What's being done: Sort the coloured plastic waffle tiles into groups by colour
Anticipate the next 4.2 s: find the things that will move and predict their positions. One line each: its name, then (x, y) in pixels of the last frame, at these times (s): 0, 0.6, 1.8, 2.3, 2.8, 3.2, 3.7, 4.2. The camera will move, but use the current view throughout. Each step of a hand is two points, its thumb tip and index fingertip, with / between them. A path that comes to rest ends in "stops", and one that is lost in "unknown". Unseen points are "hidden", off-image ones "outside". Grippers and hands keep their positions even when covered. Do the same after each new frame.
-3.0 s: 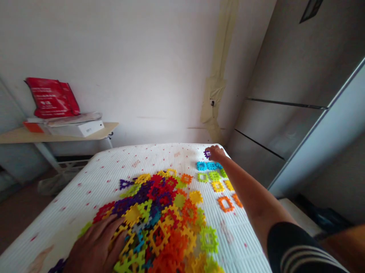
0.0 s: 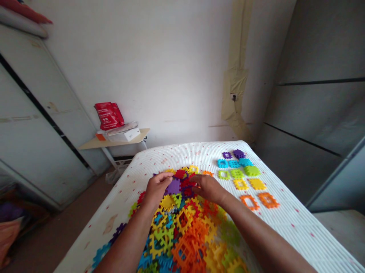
solid purple tile: (174, 186) (178, 183) hidden (239, 152) stops
solid red tile: hidden hidden (181, 173) (181, 173) (181, 173) (181, 172) (191, 181) (222, 237)
left hand: (173, 177)/(174, 175) (182, 184)/(175, 175) (174, 210)/(177, 198) (173, 206)/(176, 196) (182, 175)/(179, 171) (181, 175)/(179, 165) (186, 182)/(186, 172) (218, 231)/(207, 196)
right hand: (194, 190)/(190, 185) (182, 200)/(181, 187) unknown

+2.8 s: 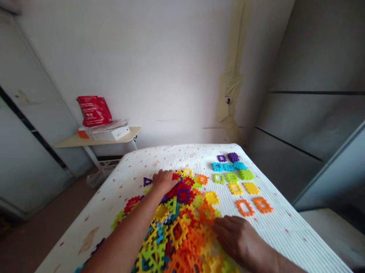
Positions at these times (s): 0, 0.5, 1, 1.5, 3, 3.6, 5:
solid red tile: (176, 177) (175, 176) (187, 187) (222, 251) (276, 229) (280, 227) (280, 227)
purple round-hole tile: (184, 196) (184, 196) (184, 196) (184, 196) (184, 196) (184, 196) (178, 178)
left hand: (176, 178)/(172, 175) (175, 179)/(172, 168) (181, 188)/(181, 176) (217, 244)/(203, 202) (159, 227)/(164, 221) (177, 193)/(177, 190) (182, 192)/(179, 184)

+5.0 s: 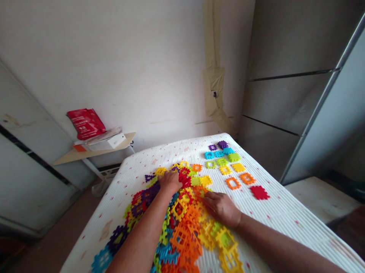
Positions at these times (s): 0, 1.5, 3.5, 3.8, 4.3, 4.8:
red window tile: hidden (193, 196) (241, 197) stops
left hand: (179, 181)/(177, 175) (189, 195)/(185, 195) (174, 208)/(177, 206) (171, 181)/(172, 180) (177, 178)/(173, 173) (176, 177)/(171, 173)
right hand: (205, 204)/(206, 208) (204, 217)/(203, 188) (240, 196)/(235, 190) (214, 197)/(215, 201) (210, 202)/(213, 207) (210, 201)/(213, 206)

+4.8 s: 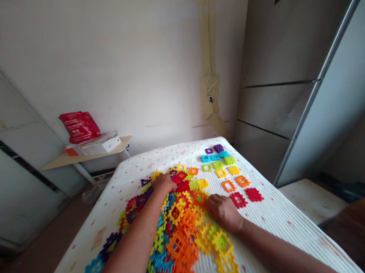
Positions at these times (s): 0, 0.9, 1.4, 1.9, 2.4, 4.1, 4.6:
solid red tile: (176, 179) (196, 212) (202, 221) (254, 191) stops
solid yellow tile: (202, 184) (202, 184) (202, 184) (202, 184) (202, 184) (197, 212) (198, 226)
left hand: (172, 181)/(168, 177) (191, 218)/(192, 206) (199, 218)/(195, 209) (179, 224)/(181, 218) (170, 219)/(171, 214) (191, 208)/(191, 189) (192, 221)/(187, 195)
right hand: (207, 204)/(210, 210) (201, 224)/(193, 203) (202, 237)/(195, 210) (253, 197)/(248, 186) (253, 199)/(248, 188) (228, 207)/(224, 195) (196, 239)/(187, 217)

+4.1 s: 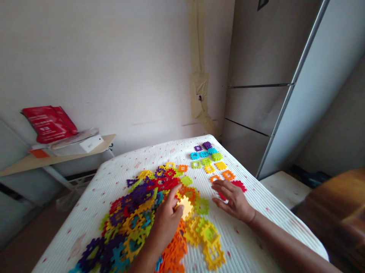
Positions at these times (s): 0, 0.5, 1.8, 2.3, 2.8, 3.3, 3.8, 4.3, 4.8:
solid yellow tile: (185, 207) (185, 221) (220, 165) (220, 166) (220, 165) (220, 165) (220, 165) (220, 165) hidden
yellow window tile: hidden hidden hidden hidden hidden (176, 194) (171, 190) (184, 209) (213, 167)
left hand: (180, 204)/(179, 186) (180, 217)/(175, 192) (179, 210)/(172, 193) (171, 207)/(171, 197) (169, 194)/(172, 187) (170, 194)/(176, 189) (168, 190)/(169, 190) (184, 209)/(181, 213) (166, 211)/(169, 209)
right hand: (215, 200)/(211, 189) (184, 233)/(176, 213) (223, 169)/(216, 163) (225, 169)/(218, 163) (205, 199)/(205, 200) (199, 209)/(204, 213) (201, 207)/(202, 209) (186, 221)/(180, 201) (217, 172)/(211, 163)

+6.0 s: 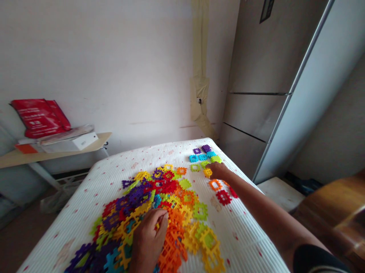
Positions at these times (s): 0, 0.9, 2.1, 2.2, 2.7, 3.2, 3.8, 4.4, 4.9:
left hand: (165, 215)/(167, 215) (166, 215)/(168, 215) (166, 215)/(168, 215) (165, 215)/(168, 215) (166, 215)/(168, 215) (166, 215)/(168, 216) (165, 215)/(168, 216) (152, 220)/(158, 219) (135, 219)/(139, 217)
right hand: (212, 178)/(206, 168) (211, 178)/(206, 168) (212, 176)/(203, 171) (212, 177)/(204, 170) (210, 178)/(203, 172) (212, 180)/(204, 173) (212, 180)/(203, 172) (188, 205)/(181, 203) (183, 207)/(180, 207)

